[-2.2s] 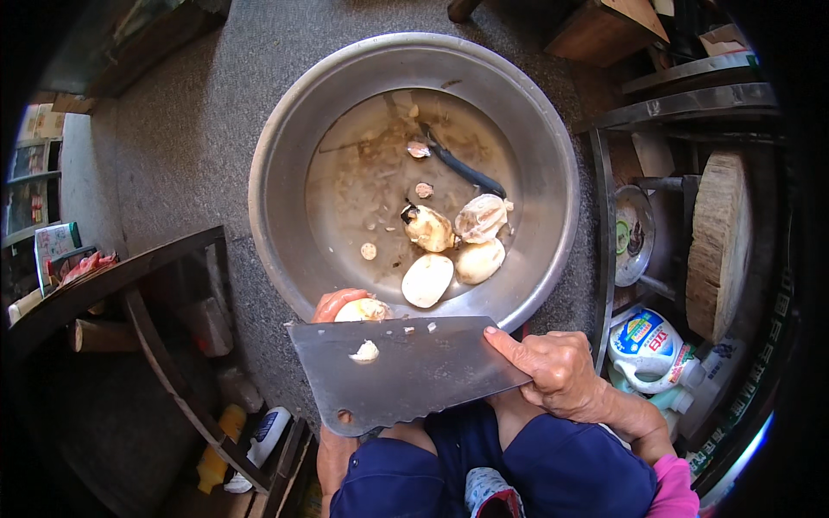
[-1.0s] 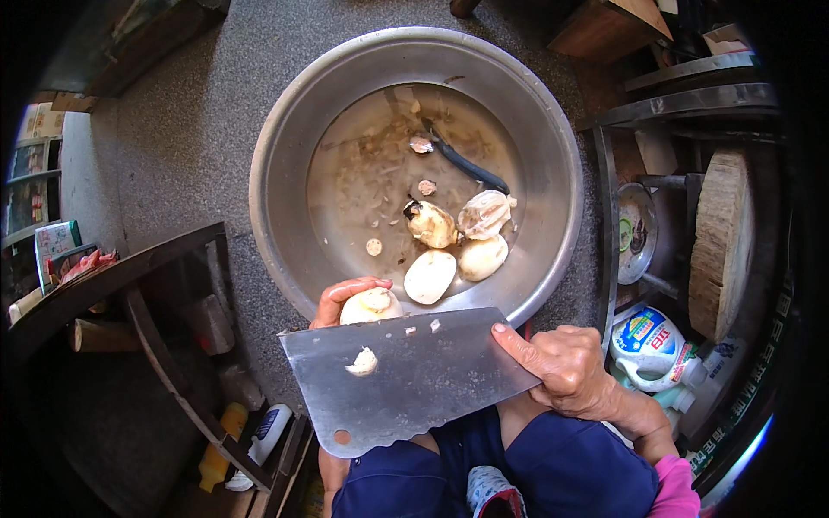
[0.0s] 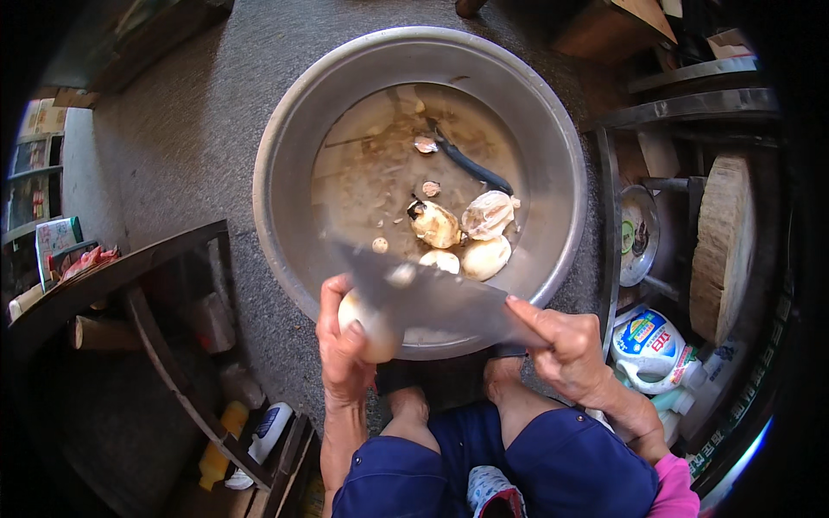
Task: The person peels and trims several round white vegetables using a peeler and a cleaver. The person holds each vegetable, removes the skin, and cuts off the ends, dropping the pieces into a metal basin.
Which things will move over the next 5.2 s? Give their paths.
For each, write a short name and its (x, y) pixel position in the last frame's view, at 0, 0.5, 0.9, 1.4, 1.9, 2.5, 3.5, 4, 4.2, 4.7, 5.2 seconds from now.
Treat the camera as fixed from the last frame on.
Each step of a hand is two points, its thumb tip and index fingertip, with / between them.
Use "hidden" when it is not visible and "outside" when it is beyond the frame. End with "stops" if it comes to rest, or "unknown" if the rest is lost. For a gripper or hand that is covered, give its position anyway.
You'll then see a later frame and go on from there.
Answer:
steel cleaver: (438, 302) (429, 364) (416, 369) (414, 368) (424, 366) (419, 376) (423, 351) (425, 348) (458, 268) (442, 349) (426, 368)
peeled white lotus root piece: (367, 328) (383, 303) (377, 308) (373, 310) (379, 306) (371, 313) (368, 295) (360, 309) (356, 316) (360, 291) (354, 311)
left hand: (361, 318)/(362, 279) (397, 308)/(380, 277) (387, 317)/(382, 290) (374, 321)/(376, 291) (397, 309)/(382, 271) (382, 317)/(373, 284) (369, 318)/(360, 288) (376, 323)/(351, 288) (327, 306)/(346, 275) (374, 315)/(357, 273) (364, 326)/(359, 293)
right hand: (524, 344)/(513, 301) (538, 375)/(512, 322) (528, 374)/(500, 325) (524, 371)/(501, 321) (530, 372)/(506, 324) (519, 376)/(498, 329) (525, 365)/(505, 317) (526, 361)/(507, 311) (528, 324)/(522, 296) (544, 362)/(523, 314) (530, 371)/(508, 318)

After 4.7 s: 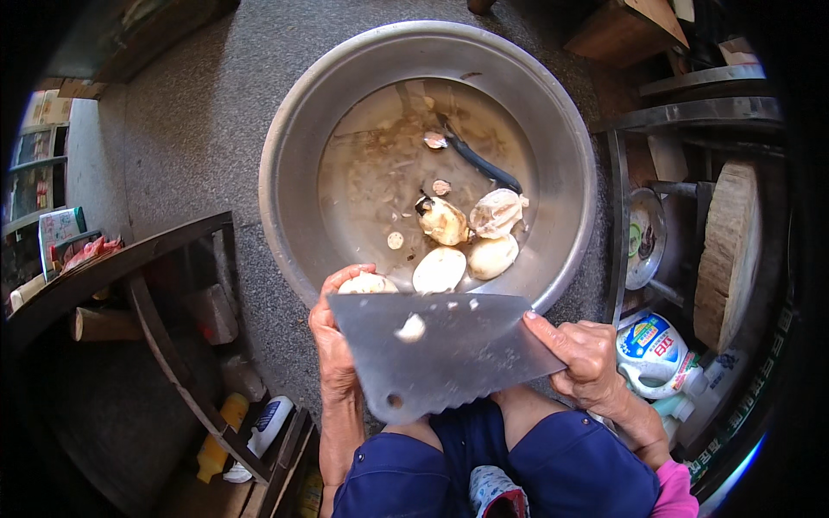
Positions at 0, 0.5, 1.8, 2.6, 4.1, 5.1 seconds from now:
steel cleaver: (447, 347) (429, 367) (441, 365) (446, 352) (443, 151) (515, 76)
peeled white lotus root piece: (367, 286) (360, 306) (354, 304) (355, 305) (395, 263) hidden
left hand: (380, 311)/(363, 269) (370, 322)/(365, 289) (382, 316)/(343, 276) (377, 311)/(347, 274) (388, 230)/(374, 219) (430, 242)/(454, 206)
right hand: (549, 363)/(530, 314) (534, 372)/(515, 318) (546, 380)/(524, 324) (553, 381)/(526, 338) (505, 193)/(494, 175) (543, 136)/(562, 100)

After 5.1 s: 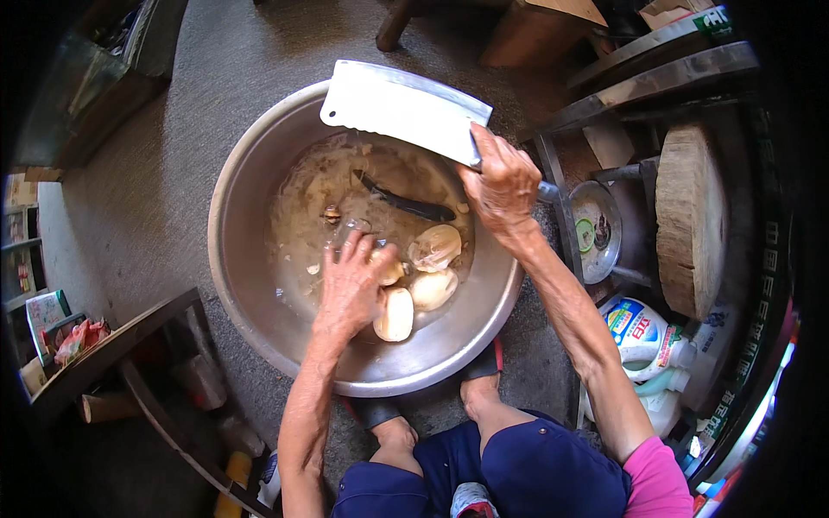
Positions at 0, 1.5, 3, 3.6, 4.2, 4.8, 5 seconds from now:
dark-handled vegetable peeler: (407, 203) (393, 234) (368, 301) (372, 291) (388, 278) (369, 288) (363, 297)
brownish lotus root piece with dark ends: (386, 265) (319, 291) (348, 327) (354, 323) (353, 332) (352, 344) (349, 349)
left hand: (378, 287)/(392, 249) (279, 270)/(321, 264) (312, 304)/(344, 299) (320, 309)/(346, 297) (317, 313)/(359, 305) (312, 329)/(332, 305) (313, 334)/(330, 308)
right hand: (463, 164)/(473, 124) (405, 243)/(402, 218) (365, 313)/(396, 302) (375, 302)/(400, 299) (376, 299)/(398, 297) (365, 348)/(372, 320) (365, 354)/(369, 325)

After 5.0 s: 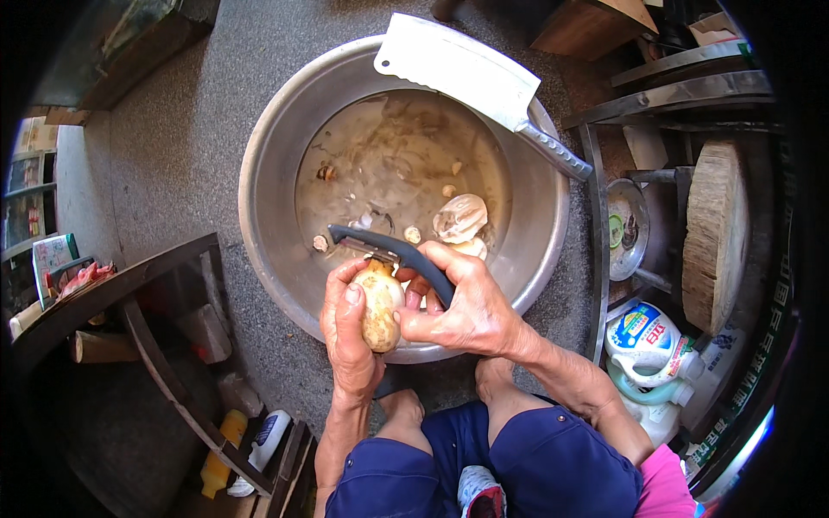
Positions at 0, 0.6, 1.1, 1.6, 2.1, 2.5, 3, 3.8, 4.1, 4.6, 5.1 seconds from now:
dark-handled vegetable peeler: (402, 251) (440, 219) (393, 334) (422, 238) (429, 246) (388, 336) (412, 265) (389, 329) (385, 330) (434, 228) (416, 288)
brownish lotus root piece with dark ends: (378, 307) (388, 310) (370, 301) (373, 314) (380, 331) (370, 305) (368, 311) (366, 305) (365, 303) (375, 303) (372, 307)
left hand: (345, 284)/(364, 260) (341, 275)/(396, 267) (327, 274)/(380, 267) (344, 273)/(378, 269) (343, 290)/(378, 288) (335, 277)/(375, 271) (331, 279)/(374, 277) (326, 274)/(368, 268) (321, 277)/(363, 269) (351, 316)/(354, 268) (331, 285)/(370, 270)
right hand: (399, 310)/(404, 281) (440, 267)/(431, 269) (390, 352)/(411, 314) (424, 255)/(451, 266) (418, 258)/(449, 259) (381, 349)/(410, 321) (409, 282)/(442, 279) (383, 346)/(415, 319) (379, 335)/(411, 308) (449, 231)/(458, 258) (417, 305)/(436, 293)

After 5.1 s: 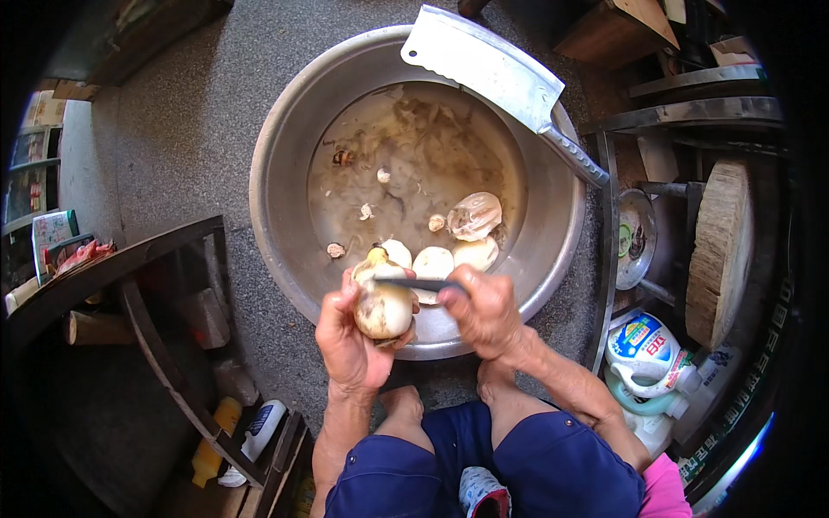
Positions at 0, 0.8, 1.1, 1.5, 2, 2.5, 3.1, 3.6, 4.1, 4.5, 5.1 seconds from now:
dark-handled vegetable peeler: (430, 284) (401, 331) (401, 304) (400, 328) (422, 281) (445, 237) (432, 275) (444, 238) (443, 238) (405, 330) (436, 246)
brownish lotus root piece with dark ends: (383, 300) (383, 302) (375, 299) (378, 299) (379, 309) (383, 313) (380, 302) (387, 316) (386, 327) (387, 302) (386, 327)
left hand: (343, 275)/(384, 263) (346, 268)/(391, 267) (337, 273)/(378, 272) (333, 269)/(382, 266) (343, 270)/(394, 271) (340, 271)/(397, 279) (342, 262)/(393, 271) (355, 270)/(409, 288) (358, 274)/(411, 293) (352, 272)/(392, 268) (355, 280)/(408, 296)
right hand: (431, 301)/(449, 290) (394, 351)/(422, 314) (389, 320)/(418, 294) (390, 347)/(423, 317) (419, 300)/(450, 291) (439, 255)/(472, 261) (430, 289)/(463, 286) (436, 252)/(464, 264) (443, 258)/(467, 270) (395, 342)/(423, 319) (427, 262)/(458, 266)

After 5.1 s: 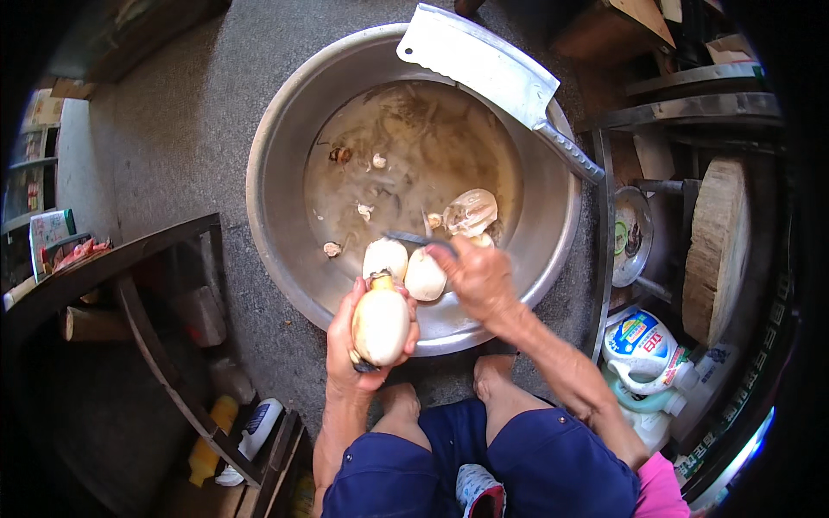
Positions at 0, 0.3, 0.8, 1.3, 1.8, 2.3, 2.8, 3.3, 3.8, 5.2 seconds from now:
dark-handled vegetable peeler: (430, 242) (407, 312) (423, 266) (413, 306) (416, 283) (433, 240) (430, 241) (409, 278) (402, 309) (394, 308)
brownish lotus root piece with dark ends: (381, 324) (372, 299) (375, 303) (378, 293) (370, 300) (368, 295) (378, 302) (370, 305) stops
left hand: (349, 277)/(402, 293) (332, 266)/(374, 265) (332, 265)/(379, 266) (339, 261)/(384, 265) (324, 265)/(376, 263) (319, 265)/(373, 260) (331, 266)/(384, 269) (332, 266)/(372, 265) (318, 268)/(374, 262) (321, 273)/(372, 269)
right hand: (421, 259)/(453, 263) (400, 330)/(436, 310) (419, 280)/(450, 282) (403, 323)/(439, 307) (412, 298)/(448, 292) (438, 253)/(460, 270) (420, 258)/(451, 268) (399, 296)/(441, 293) (394, 323)/(427, 304) (385, 318)/(424, 304)

